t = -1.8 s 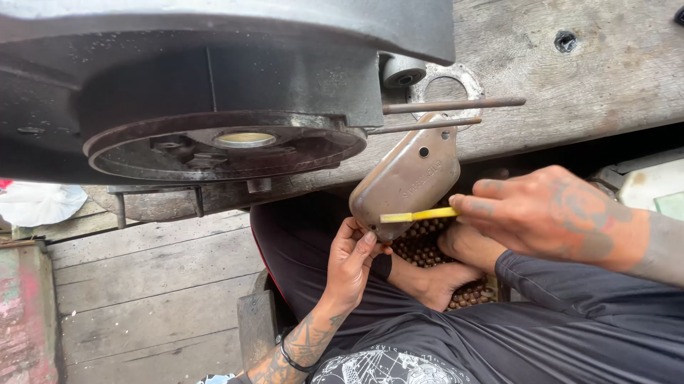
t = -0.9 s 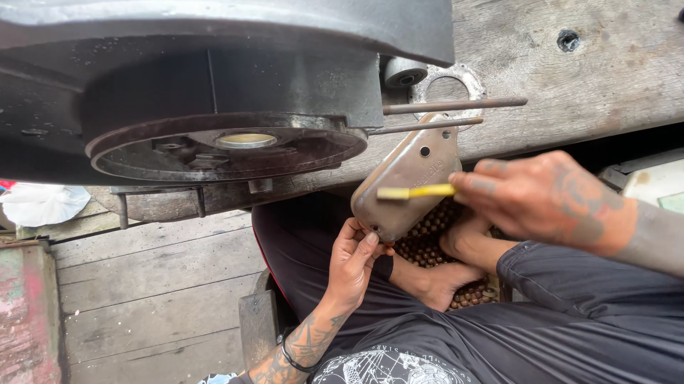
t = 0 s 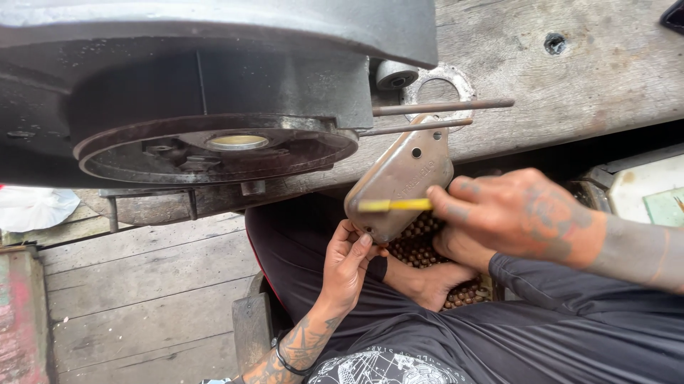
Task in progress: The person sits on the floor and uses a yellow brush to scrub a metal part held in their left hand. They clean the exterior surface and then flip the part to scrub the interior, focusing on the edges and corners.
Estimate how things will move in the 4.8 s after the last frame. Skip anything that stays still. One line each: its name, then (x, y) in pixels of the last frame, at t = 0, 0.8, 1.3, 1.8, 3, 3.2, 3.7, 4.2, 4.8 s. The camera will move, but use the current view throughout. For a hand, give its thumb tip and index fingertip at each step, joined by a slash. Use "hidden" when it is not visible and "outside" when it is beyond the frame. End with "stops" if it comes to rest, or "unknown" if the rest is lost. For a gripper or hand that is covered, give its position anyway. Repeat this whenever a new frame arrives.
yellow toothbrush: (417, 205) (433, 186) (440, 202) (466, 189) (442, 193) (458, 192) (460, 200) (464, 204) (449, 204)
right hand: (463, 210)/(434, 194) (463, 198)/(452, 182) (473, 212)/(458, 200) (497, 196)/(491, 185) (478, 208)/(478, 199) (489, 210)/(482, 192) (490, 218)/(491, 202) (498, 222)/(513, 212) (491, 216)/(488, 208)

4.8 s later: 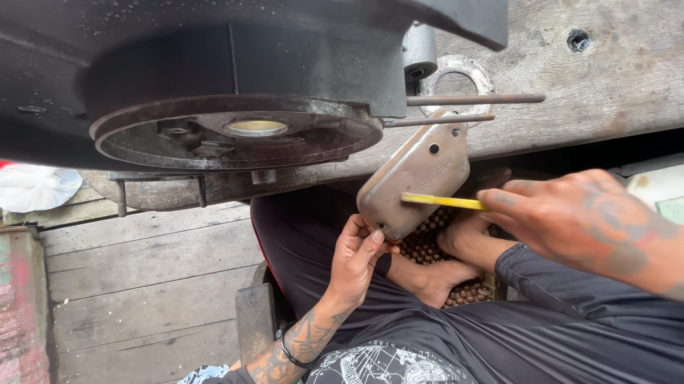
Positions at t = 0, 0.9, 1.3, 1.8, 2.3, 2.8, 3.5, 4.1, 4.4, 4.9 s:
yellow toothbrush: (461, 203) (466, 206) (464, 209) (464, 213) (466, 217) (463, 219) (428, 215) (432, 207) (446, 209) (468, 202)
right hand: (503, 217)/(501, 208) (497, 224)/(497, 208) (498, 230)/(508, 221) (498, 229)/(517, 225) (497, 239)/(509, 229) (498, 242)/(502, 230) (451, 242)/(471, 232) (465, 224)/(474, 219) (482, 231)/(490, 222) (496, 223)/(508, 209)

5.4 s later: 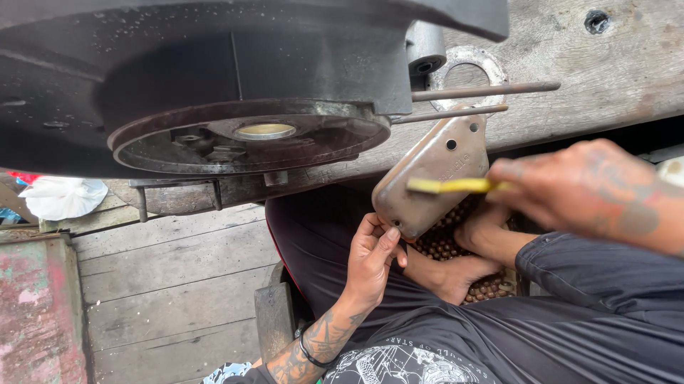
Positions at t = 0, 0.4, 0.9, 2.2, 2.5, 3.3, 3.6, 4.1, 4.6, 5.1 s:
yellow toothbrush: (468, 185) (476, 185) (504, 162) (528, 158) (533, 153) (519, 169) (527, 163) (526, 164) (527, 160) (510, 178)
right hand: (499, 204)/(500, 182) (507, 205)/(518, 185) (528, 181)/(545, 165) (551, 173)/(551, 155) (558, 167)/(555, 149) (555, 172)/(545, 162) (567, 163)/(566, 159) (560, 168)/(558, 162) (560, 169)/(568, 162) (548, 190)/(557, 189)

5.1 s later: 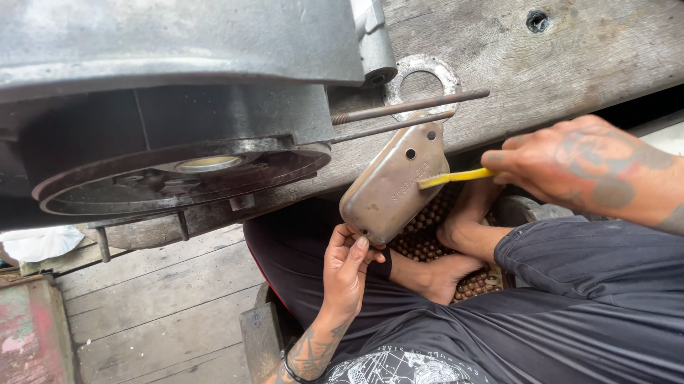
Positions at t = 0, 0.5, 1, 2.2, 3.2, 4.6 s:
yellow toothbrush: (471, 174) (474, 163) (473, 159) (471, 164) (454, 180) (446, 185)
right hand: (507, 182)/(515, 180) (502, 172)/(520, 164) (505, 167)/(520, 158) (502, 171)/(517, 163) (498, 189)/(493, 180) (483, 192)/(491, 188)

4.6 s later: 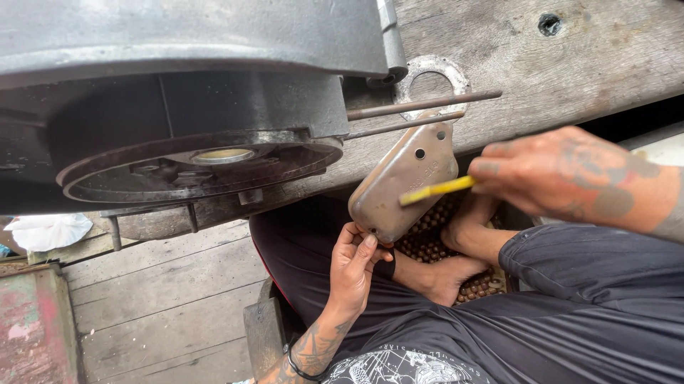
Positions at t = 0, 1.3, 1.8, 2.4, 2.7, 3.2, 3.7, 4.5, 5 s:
yellow toothbrush: (453, 186) (482, 164) (494, 159) (474, 175) (468, 178) (447, 189) (444, 163) (452, 151) (456, 165)
right hand: (490, 194)/(498, 190) (510, 171)/(518, 161) (521, 167)/(532, 156) (496, 188)/(519, 179) (488, 191)/(505, 182) (468, 197)/(479, 188) (466, 176)/(474, 165) (475, 166)/(473, 148) (480, 182)/(468, 159)

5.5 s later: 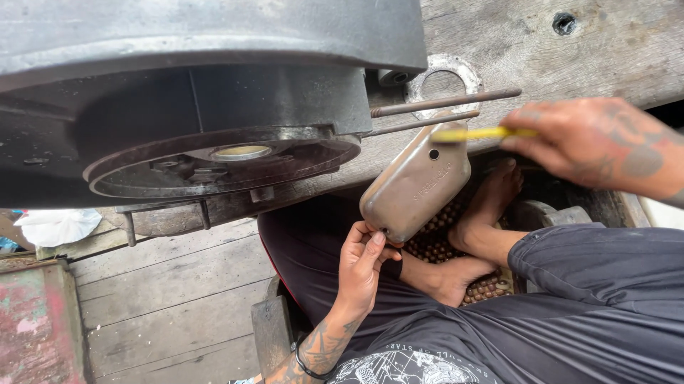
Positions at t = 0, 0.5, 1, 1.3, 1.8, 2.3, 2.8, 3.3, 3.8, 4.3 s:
yellow toothbrush: (488, 132) (498, 143) (505, 129) (503, 134) (503, 131) (507, 125) (498, 137) (464, 184) (492, 139) (480, 161)
right hand: (510, 149)/(502, 127) (519, 158)/(513, 142) (527, 139)/(525, 122) (528, 147)/(521, 130) (523, 143)/(519, 121) (528, 139)/(528, 120) (521, 153)/(526, 137) (490, 193)/(494, 186) (514, 153)/(517, 135) (509, 172)/(494, 151)

